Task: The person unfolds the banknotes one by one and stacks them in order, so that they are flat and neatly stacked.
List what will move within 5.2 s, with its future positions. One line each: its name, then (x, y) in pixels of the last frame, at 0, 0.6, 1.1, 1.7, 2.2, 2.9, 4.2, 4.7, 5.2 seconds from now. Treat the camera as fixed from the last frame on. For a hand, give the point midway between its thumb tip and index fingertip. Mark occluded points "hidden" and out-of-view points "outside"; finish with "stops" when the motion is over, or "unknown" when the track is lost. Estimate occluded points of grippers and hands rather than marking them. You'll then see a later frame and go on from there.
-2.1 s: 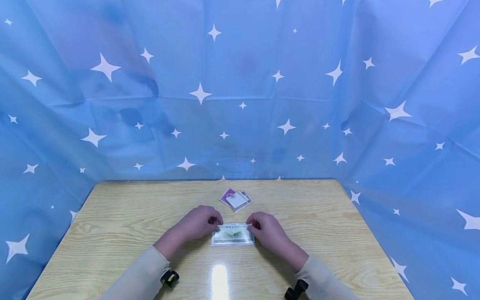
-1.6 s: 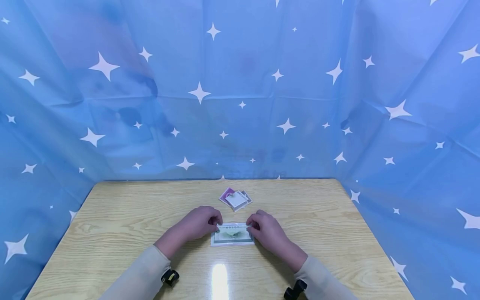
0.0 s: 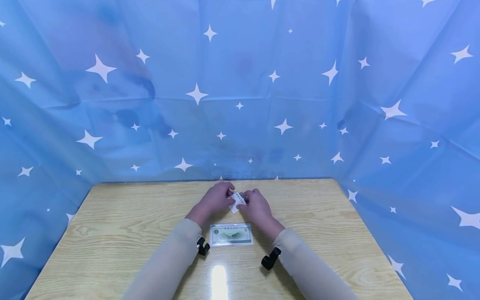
white banknote with olive print: (236, 202) (237, 202) (237, 202) (239, 198) (241, 204) (235, 221) (233, 231) stops
left hand: (240, 196) (242, 196) (243, 194) (244, 193) (244, 201) (240, 219) stops
right hand: (245, 201) (245, 201) (246, 202) (251, 198) (252, 199) (246, 214) (245, 222) (245, 220) (247, 218)

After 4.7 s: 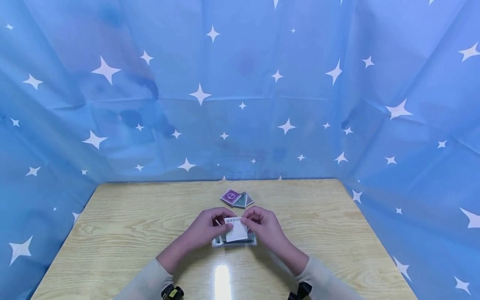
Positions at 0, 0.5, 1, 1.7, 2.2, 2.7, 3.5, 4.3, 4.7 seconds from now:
left hand: (240, 222) (240, 221) (237, 221) (233, 217) (230, 218) (229, 219) (230, 225) (230, 229) (229, 230)

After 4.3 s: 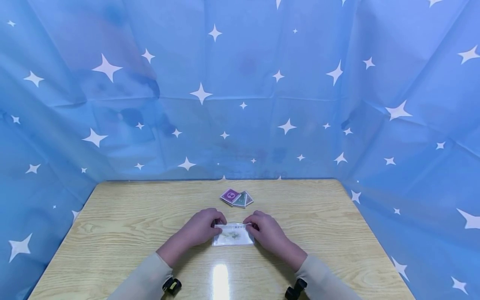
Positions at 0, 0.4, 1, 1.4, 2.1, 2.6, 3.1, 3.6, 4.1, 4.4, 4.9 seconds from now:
left hand: (229, 228) (228, 229) (228, 228) (228, 223) (237, 191) (237, 194) (237, 195) (234, 192) (234, 187) (233, 185) (232, 190)
right hand: (251, 227) (251, 227) (251, 227) (251, 223) (243, 196) (240, 199) (239, 199) (241, 198) (241, 195) (242, 197) (245, 195)

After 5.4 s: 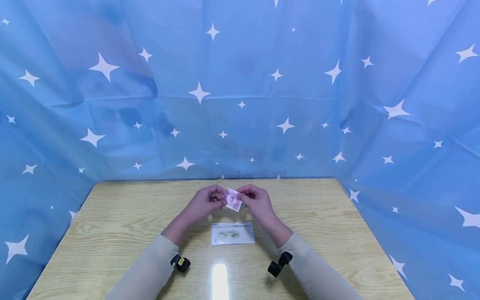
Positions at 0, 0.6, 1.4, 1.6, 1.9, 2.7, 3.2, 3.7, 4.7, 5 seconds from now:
purple banknote: (233, 200) (231, 212) (231, 213) (231, 213) (231, 213) (237, 213) (233, 215) (231, 216) (232, 230) (232, 232)
left hand: (232, 201) (235, 205) (234, 206) (235, 207) (236, 207) (236, 208) (234, 211) (233, 210) (229, 222) (228, 224)
right hand: (242, 195) (238, 203) (243, 205) (243, 206) (243, 206) (249, 203) (250, 204) (252, 206) (251, 222) (250, 225)

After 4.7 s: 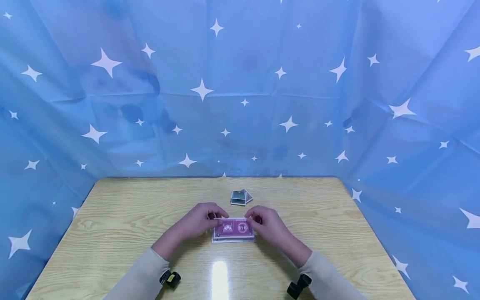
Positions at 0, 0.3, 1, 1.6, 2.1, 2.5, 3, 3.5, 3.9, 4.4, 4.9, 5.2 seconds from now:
left hand: (230, 220) (229, 222) (230, 224) (229, 224) (229, 223) (231, 208) (240, 191) (243, 194) (243, 195) (242, 197) (242, 193) (242, 189)
right hand: (252, 221) (251, 223) (251, 225) (251, 225) (252, 224) (253, 207) (250, 193) (247, 196) (247, 197) (247, 198) (247, 197) (251, 193)

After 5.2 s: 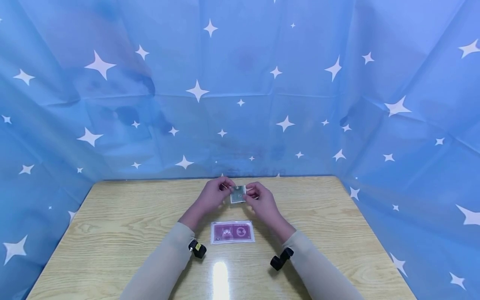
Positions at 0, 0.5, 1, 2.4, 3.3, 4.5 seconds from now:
dark green banknote: (238, 194) (239, 194) (241, 200) (237, 207) (237, 206) (234, 208)
left hand: (240, 189) (239, 189) (240, 202) (241, 201) (242, 201) (239, 205)

